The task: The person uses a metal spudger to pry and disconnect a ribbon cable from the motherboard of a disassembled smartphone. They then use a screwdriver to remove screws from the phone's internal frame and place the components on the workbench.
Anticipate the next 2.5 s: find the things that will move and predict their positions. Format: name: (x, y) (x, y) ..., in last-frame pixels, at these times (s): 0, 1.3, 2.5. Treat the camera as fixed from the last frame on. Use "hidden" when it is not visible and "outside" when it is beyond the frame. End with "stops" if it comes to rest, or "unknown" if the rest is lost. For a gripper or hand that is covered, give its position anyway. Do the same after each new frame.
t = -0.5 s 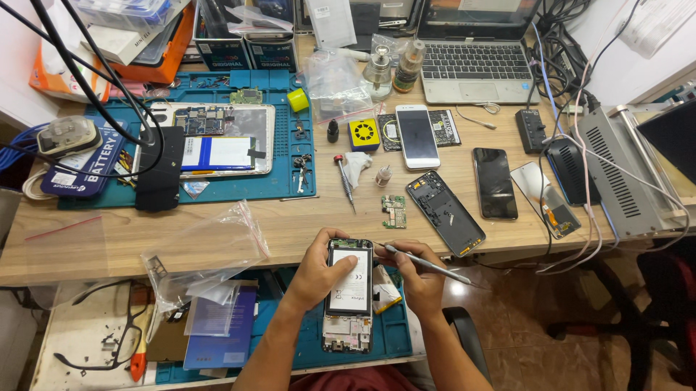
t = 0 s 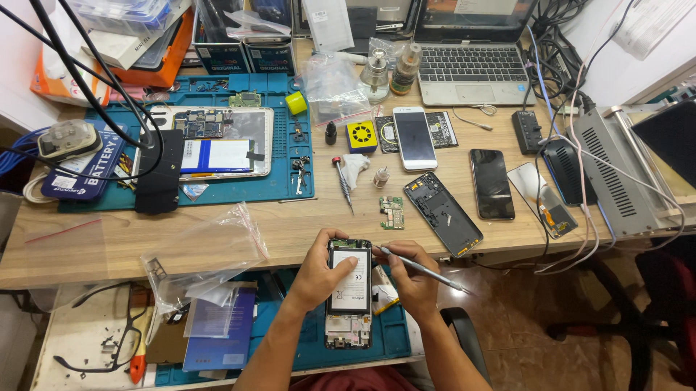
metal spudger: (424, 269) (425, 243) (433, 272)

